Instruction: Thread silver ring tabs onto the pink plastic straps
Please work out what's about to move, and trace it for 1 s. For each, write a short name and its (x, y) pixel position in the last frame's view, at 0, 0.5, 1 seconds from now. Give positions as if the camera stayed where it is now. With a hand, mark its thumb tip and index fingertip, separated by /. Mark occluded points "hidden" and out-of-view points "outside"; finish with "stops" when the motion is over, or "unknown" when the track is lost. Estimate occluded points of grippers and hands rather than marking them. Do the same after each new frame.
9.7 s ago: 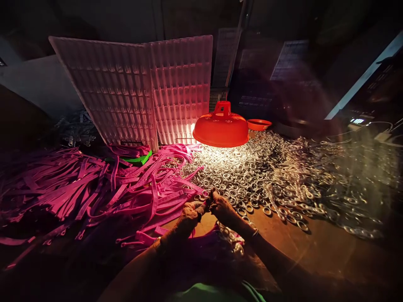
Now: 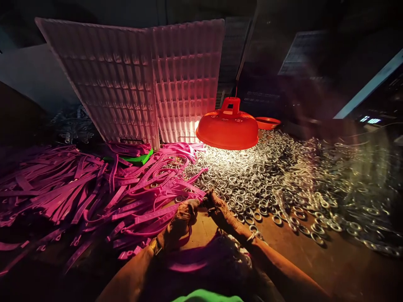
pink plastic strap: hidden (196, 210) (209, 255)
right hand: (207, 201)/(202, 193) (208, 203)/(208, 203) unknown

